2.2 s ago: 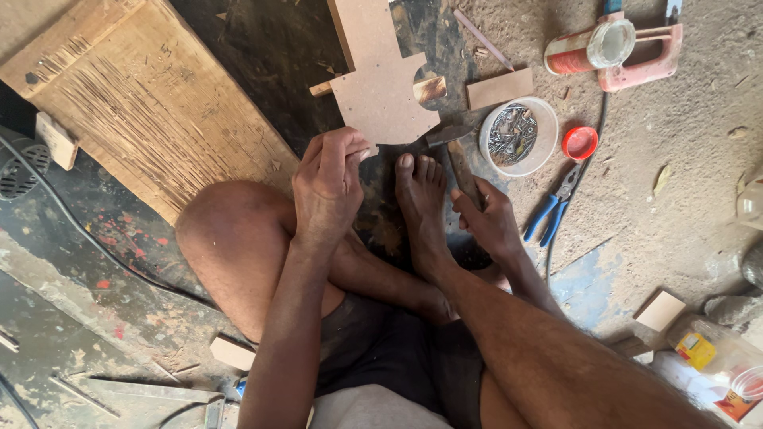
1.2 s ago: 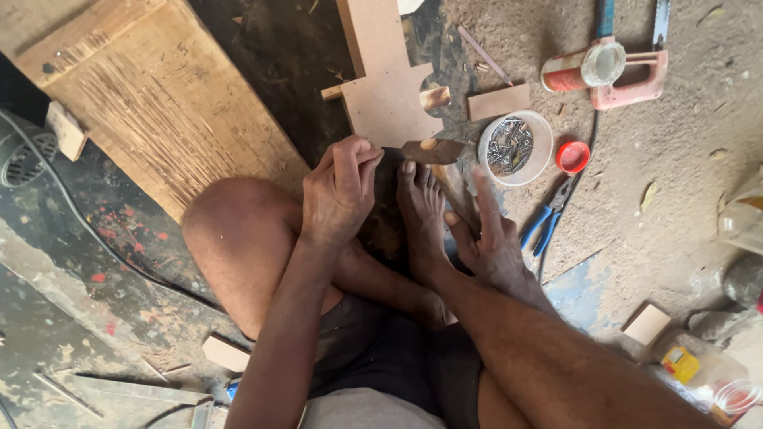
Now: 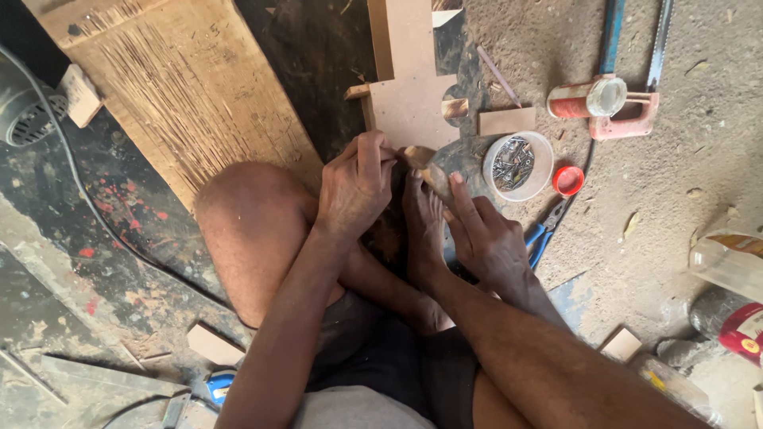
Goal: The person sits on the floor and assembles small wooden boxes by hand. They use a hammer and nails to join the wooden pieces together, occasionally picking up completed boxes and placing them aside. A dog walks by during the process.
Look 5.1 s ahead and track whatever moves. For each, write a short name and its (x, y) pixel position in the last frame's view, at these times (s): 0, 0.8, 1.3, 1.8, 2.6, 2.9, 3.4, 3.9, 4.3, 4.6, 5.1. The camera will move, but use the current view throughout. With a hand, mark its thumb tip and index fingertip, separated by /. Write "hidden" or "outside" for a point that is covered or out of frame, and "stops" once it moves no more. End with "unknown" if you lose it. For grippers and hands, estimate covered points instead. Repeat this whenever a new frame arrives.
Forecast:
hammer with wooden handle: (434, 179) (445, 174) (457, 163) (457, 161) (450, 169) (425, 191) (436, 188) (427, 187) stops
left hand: (388, 153)/(381, 143) (393, 163)/(393, 131) (383, 163)/(387, 76) (375, 161)/(383, 80) (374, 156)/(381, 82) (366, 146)/(379, 81) (376, 154)/(380, 83) (386, 161)/(383, 84) stops
right hand: (450, 215)/(461, 176) (452, 213)/(468, 171) (454, 203)/(482, 163) (453, 201)/(482, 160) (448, 211)/(473, 168) (429, 230)/(445, 186) (435, 226)/(447, 191) (428, 225)/(437, 191) stops

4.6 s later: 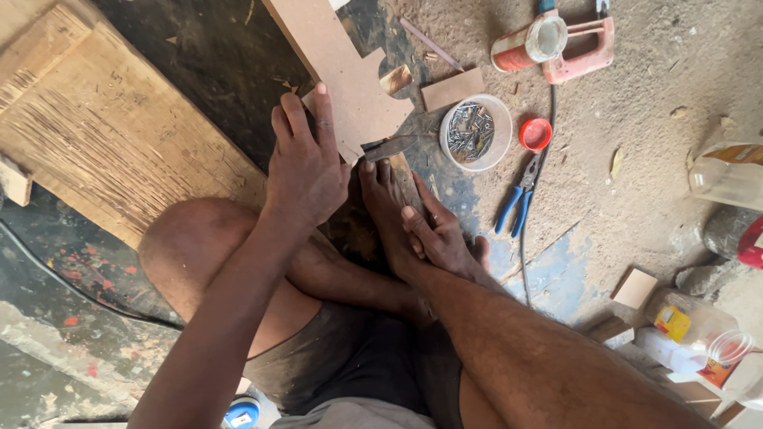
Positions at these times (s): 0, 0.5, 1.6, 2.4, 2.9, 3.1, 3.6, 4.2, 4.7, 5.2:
hammer with wooden handle: (401, 174) (398, 174) (405, 177) (441, 164) (426, 160) (448, 161) (419, 155) (406, 153) (421, 160) (406, 150)
wooden truck-shaped box: (342, 74) (337, 71) (339, 73) (351, 73) (350, 73) (352, 73) (346, 63) (331, 50) (331, 51) (328, 41)
left hand: (349, 160)/(312, 86) (347, 162)/(312, 89) (348, 160)/(316, 87) (381, 157)/(336, 84) (376, 154)/(342, 82) (380, 155)/(342, 83) (377, 156)/(336, 83) (367, 150)/(332, 79) (360, 149)/(329, 78) (354, 150)/(328, 79)
right hand: (408, 213)/(413, 175) (404, 212)/(411, 173) (412, 216)/(424, 175) (376, 184)/(376, 154) (382, 176)/(381, 159) (383, 186)/(380, 163) (384, 183)/(379, 157) (372, 177)/(371, 149) (429, 191)/(441, 154) (426, 191)/(425, 156)

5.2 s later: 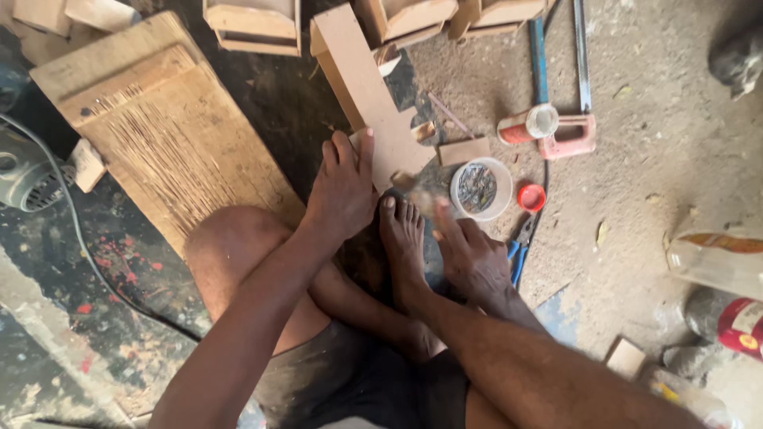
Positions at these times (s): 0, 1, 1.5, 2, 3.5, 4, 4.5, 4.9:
hammer with wooden handle: (422, 199) (531, 199) (518, 208) (521, 208) (481, 205) (477, 207) (463, 207) (435, 208)
left hand: (374, 195)/(364, 132) (459, 203)/(457, 203) (455, 197)/(451, 201) (473, 199)/(474, 191) (365, 184)/(366, 141) (366, 181)/(365, 145) (369, 180)/(365, 163) (374, 185)/(367, 168)
right hand: (435, 238)/(439, 205) (509, 230)/(541, 206) (499, 240)/(527, 216) (500, 241)/(525, 215) (468, 243)/(490, 215) (465, 244)/(486, 214) (459, 244)/(474, 213) (437, 244)/(456, 208)

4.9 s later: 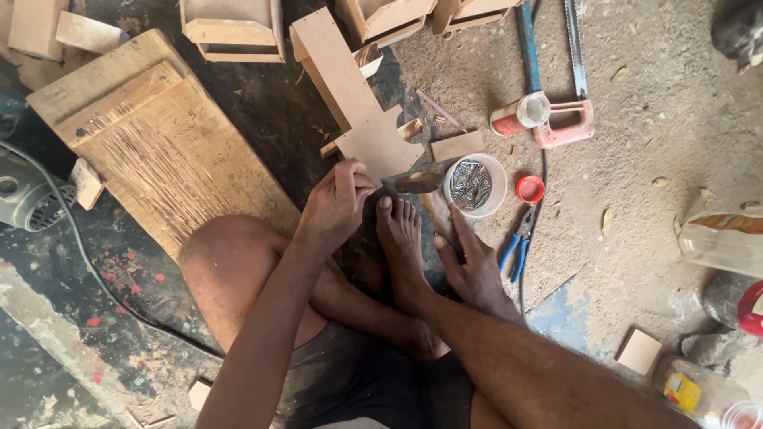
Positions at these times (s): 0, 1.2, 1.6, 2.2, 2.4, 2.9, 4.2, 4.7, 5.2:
hammer with wooden handle: (433, 206) (427, 203) (454, 196) (514, 197) (509, 201) (503, 204) (472, 202) (472, 205) (461, 206)
left hand: (370, 186)/(361, 170) (373, 186)/(361, 169) (370, 188)/(366, 178) (458, 202)/(459, 195) (454, 197)/(453, 197) (453, 191)/(449, 192) (370, 181)/(375, 174) stops
right hand: (437, 242)/(454, 205) (439, 233)/(449, 195) (456, 233)/(475, 198) (504, 231)/(525, 205) (500, 234)/(522, 208) (495, 237)/(516, 211) (470, 235)/(489, 205) (471, 238)/(488, 207) (464, 241)/(482, 211)

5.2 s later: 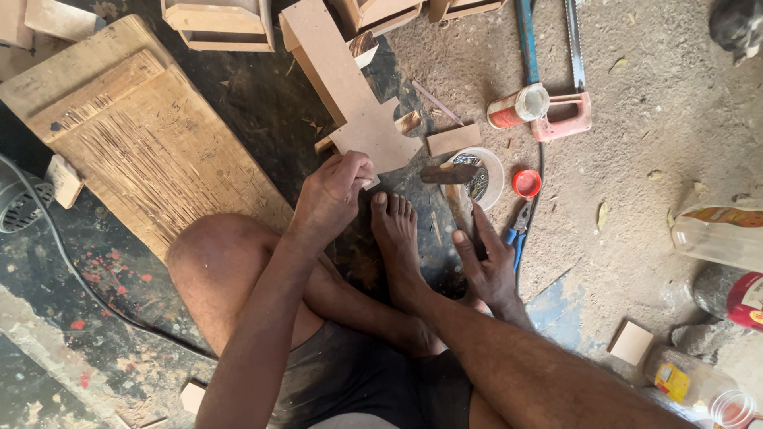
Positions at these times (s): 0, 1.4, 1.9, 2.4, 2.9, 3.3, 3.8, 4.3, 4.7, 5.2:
hammer with wooden handle: (457, 200) (414, 194) (430, 194) (424, 192) (432, 191) (431, 192) (414, 191) (426, 194) (410, 190) (416, 189)
left hand: (361, 174)/(365, 165) (375, 180)/(364, 166) (372, 181)/(364, 163) (379, 192)/(371, 160) (378, 192)/(377, 136) (378, 189)/(378, 136) (375, 187)/(375, 134) stops
right hand: (459, 235)/(477, 205) (432, 232)/(438, 193) (441, 225)/(452, 187) (438, 227)/(448, 188) (442, 225)/(455, 188) (439, 225)/(451, 188) (429, 229)/(436, 193) (436, 224)/(445, 189) stops

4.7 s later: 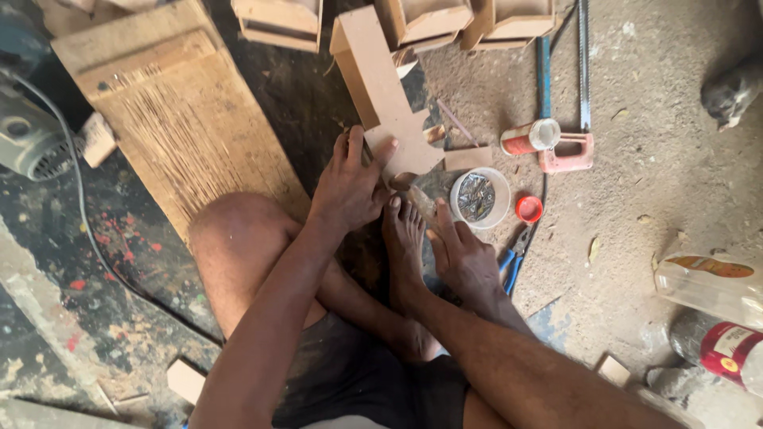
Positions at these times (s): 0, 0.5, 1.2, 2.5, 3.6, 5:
hammer with wooden handle: (420, 200) (427, 200) (460, 221) (448, 225) (451, 225) hidden
left hand: (388, 193)/(394, 142) (383, 192)/(393, 140) (385, 193)/(367, 123) (404, 180)/(407, 124) (293, 238)/(273, 204) (491, 194)/(503, 195)
right hand: (437, 238)/(445, 203) (440, 233)/(449, 203) (455, 257)/(471, 234) (455, 256)/(474, 235) (524, 146)/(542, 129) (552, 245)/(458, 182)

